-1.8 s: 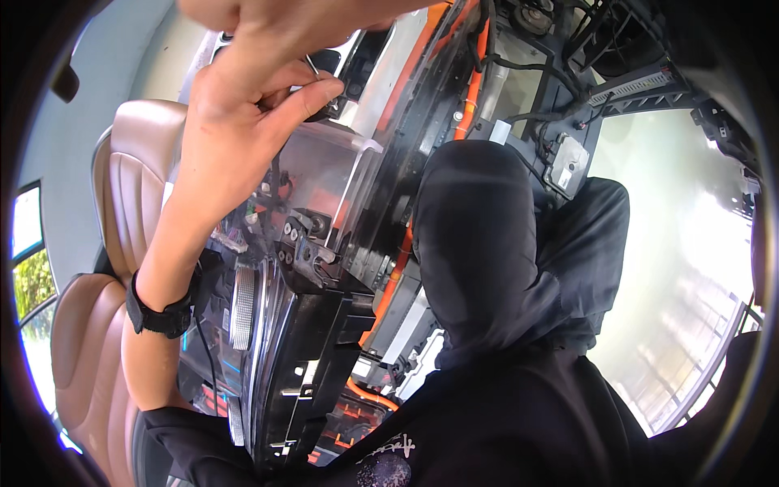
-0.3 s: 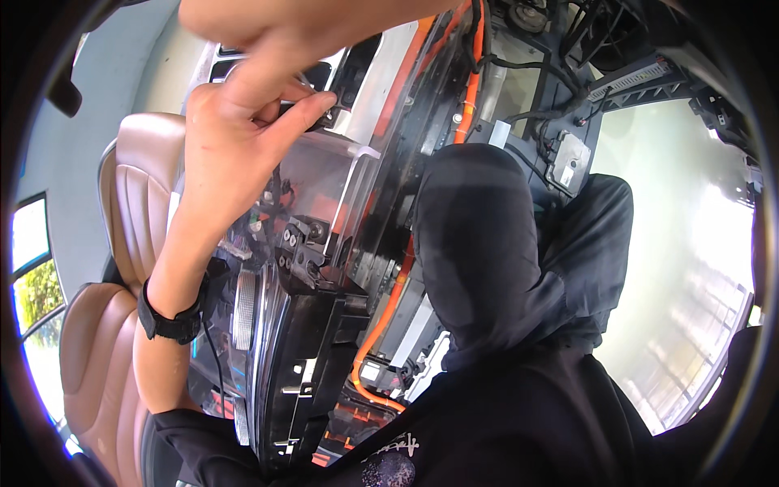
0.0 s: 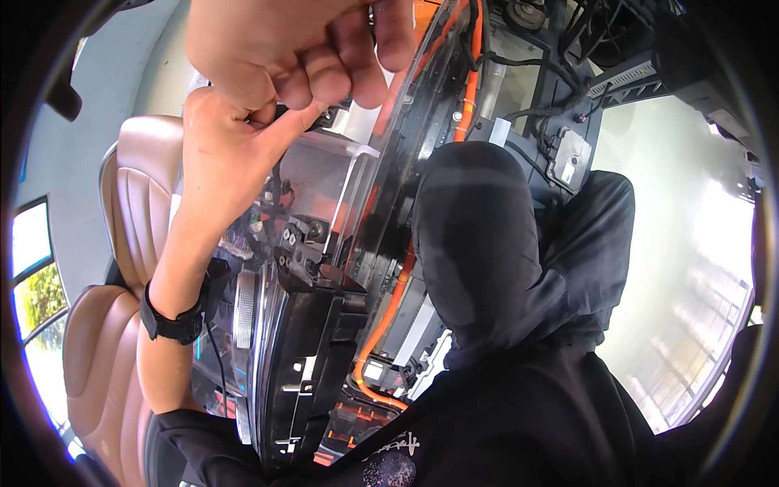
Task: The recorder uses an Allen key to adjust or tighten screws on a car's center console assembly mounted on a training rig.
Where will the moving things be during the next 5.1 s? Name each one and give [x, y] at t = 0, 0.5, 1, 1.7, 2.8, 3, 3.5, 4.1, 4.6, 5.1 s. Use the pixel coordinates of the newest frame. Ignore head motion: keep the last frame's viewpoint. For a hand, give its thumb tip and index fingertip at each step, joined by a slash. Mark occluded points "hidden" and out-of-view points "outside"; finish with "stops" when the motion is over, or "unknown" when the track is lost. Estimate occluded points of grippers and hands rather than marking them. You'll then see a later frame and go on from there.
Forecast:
silver Allen key: [301, 87] [302, 91] hidden hidden [406, 97] [406, 100] [408, 110] [443, 121] hidden hidden
left hand: [318, 98]/[302, 99] [324, 113]/[319, 101] [309, 125]/[305, 115] [317, 131]/[319, 119] [319, 151]/[324, 123] [313, 163]/[329, 122] [267, 174]/[301, 133] [164, 116]/[186, 175] [227, 142]/[223, 230] [132, 176]/[158, 245]

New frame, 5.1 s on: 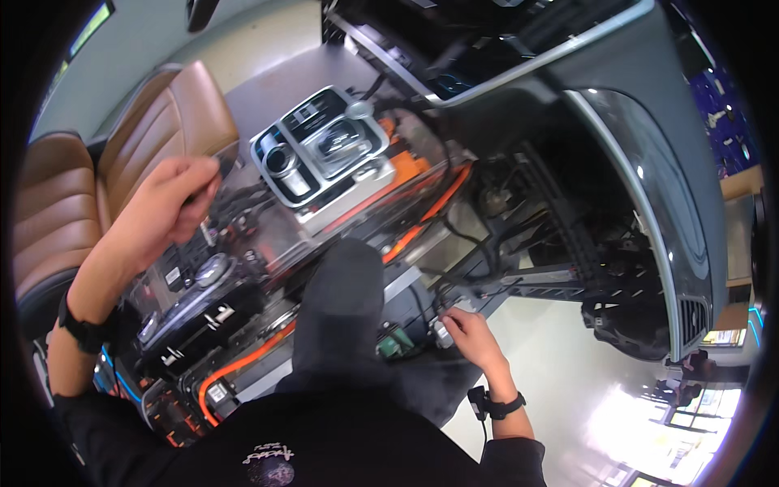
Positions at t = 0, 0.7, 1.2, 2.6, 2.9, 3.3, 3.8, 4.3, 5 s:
left hand: [222, 165]/[208, 202] [407, 471]/[418, 461] outside [551, 361]/[555, 361] [629, 283]/[630, 282] [656, 262]/[658, 263] [649, 195]/[647, 194] [659, 165]/[660, 167] [647, 132]/[647, 134]
right hand: [447, 320]/[445, 321] [517, 392]/[510, 393] [547, 383]/[545, 387] [637, 371]/[632, 371] [623, 407]/[621, 404] [644, 348]/[641, 348] [676, 251]/[674, 252] [668, 245]/[666, 244] [673, 179]/[671, 180]

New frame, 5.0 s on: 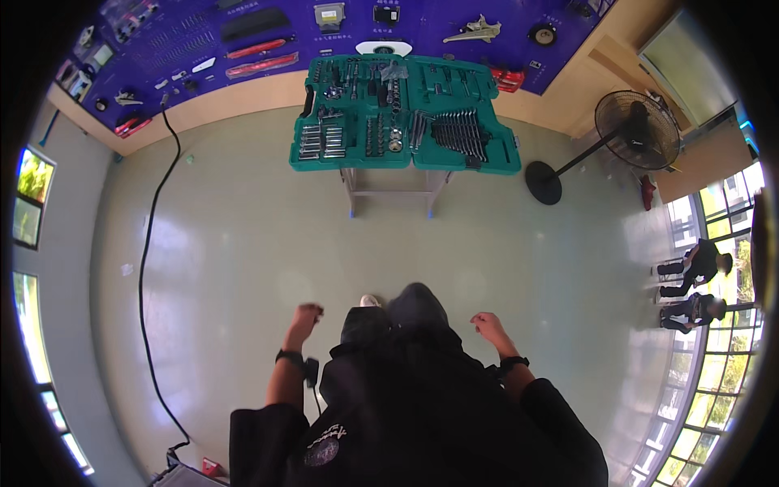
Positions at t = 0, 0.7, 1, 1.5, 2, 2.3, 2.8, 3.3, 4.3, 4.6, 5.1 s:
small metal screws: hidden [393, 128] [412, 107] hidden hidden hidden hidden hidden hidden hidden hidden
left hand: [319, 311]/[322, 311] [390, 117]/[401, 123] [413, 97]/[419, 105] [421, 96]/[423, 111] [424, 94]/[425, 107] [408, 117]/[412, 115] [411, 121]/[411, 121] [417, 114]/[418, 110] [211, 341]/[215, 342] [257, 328]/[261, 325] [173, 357]/[177, 354]
right hand: [474, 318]/[471, 321] [435, 169]/[435, 172] [453, 214]/[453, 219] [450, 219]/[448, 225] [461, 217]/[458, 222] [458, 218]/[454, 223] [459, 221]/[457, 228] [461, 231]/[456, 236] [245, 186]/[247, 192] [180, 215]/[183, 217] [114, 296]/[117, 297]

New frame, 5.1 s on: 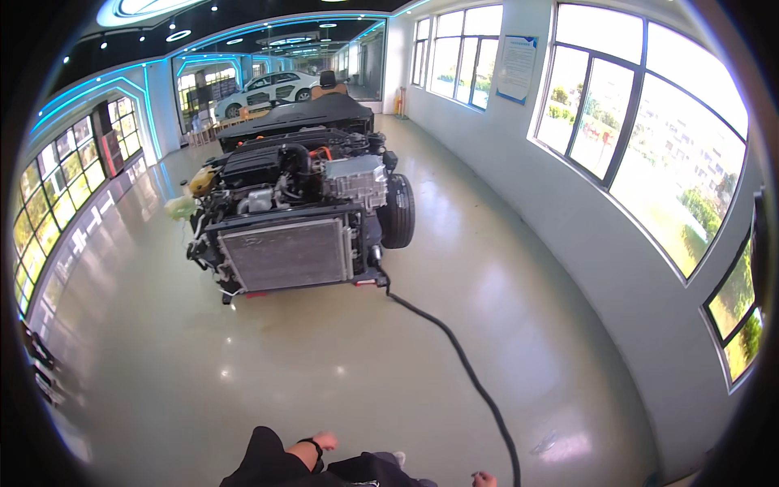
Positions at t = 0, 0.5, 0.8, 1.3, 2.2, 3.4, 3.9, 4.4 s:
silver Allen key: hidden hidden hidden hidden hidden [371, 124] [339, 118] [319, 125]
left hand: [340, 441]/[337, 446] [430, 349]/[426, 354] [411, 356]/[408, 361] [460, 241]/[459, 245] [429, 198]/[428, 201] [349, 110]/[341, 111] [347, 108]/[343, 109] [352, 105]/[353, 109]
right hand: [473, 478]/[469, 477] [527, 420]/[522, 425] [526, 299]/[523, 302] [544, 289]/[544, 293] [486, 185]/[486, 188] [373, 123]/[372, 124] [342, 116]/[339, 118] [319, 122]/[319, 125]

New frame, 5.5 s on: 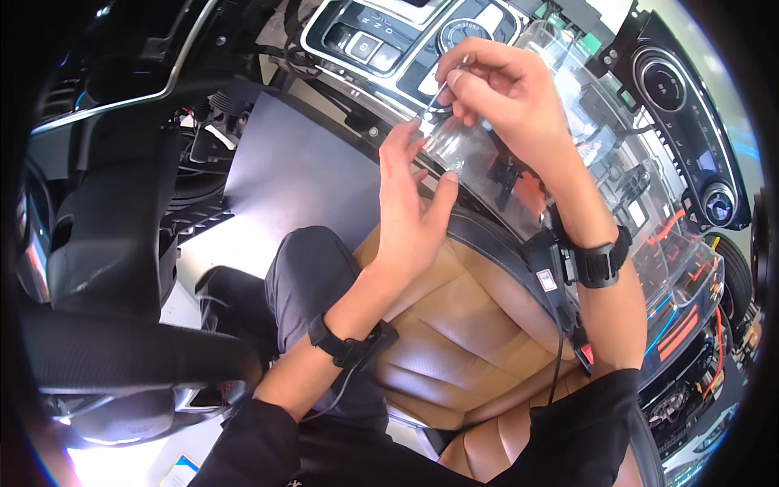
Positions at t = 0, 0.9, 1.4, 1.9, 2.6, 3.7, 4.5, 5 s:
silver Allen key: [441, 90] [436, 87] [421, 82] [435, 95] [413, 111] [440, 114] [427, 96] [425, 72]
left hand: [451, 178]/[406, 123] [466, 166]/[419, 105] [421, 111]/[418, 78] [412, 99]/[439, 88] [413, 109]/[431, 106] [444, 148]/[433, 114] [424, 231]/[402, 171] [422, 143]/[414, 93]
right hand: [455, 73]/[442, 76] [441, 94]/[446, 86] [433, 97]/[432, 89] [440, 116]/[434, 105] [441, 129]/[431, 68] [412, 125]/[428, 118] [408, 102]/[446, 102] [398, 81]/[456, 89]

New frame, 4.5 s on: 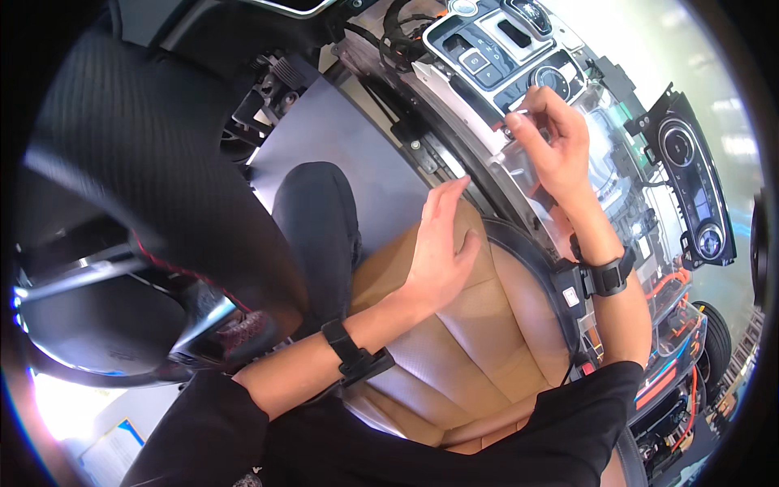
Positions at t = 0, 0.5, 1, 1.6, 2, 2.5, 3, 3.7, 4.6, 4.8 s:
silver Allen key: [516, 114] [522, 96] [517, 114] [511, 100] [507, 91] [519, 89] [526, 99] [510, 95] [498, 109] [522, 114]
left hand: [471, 231]/[467, 172] [490, 154]/[497, 111] [498, 145]/[513, 114] [502, 151]/[511, 117] [496, 112]/[509, 82] [506, 112]/[517, 84] [511, 148]/[524, 95] [487, 242]/[496, 197] [505, 122]/[503, 99] [509, 126]/[511, 103]
right hand: [503, 114]/[526, 124] [503, 95]/[538, 116] [504, 90]/[525, 110] [508, 91]/[542, 128] [508, 91]/[535, 122] [524, 91]/[523, 100] [522, 103]/[527, 128] [501, 106]/[511, 107] [525, 115]/[519, 109] [528, 113]/[525, 111]

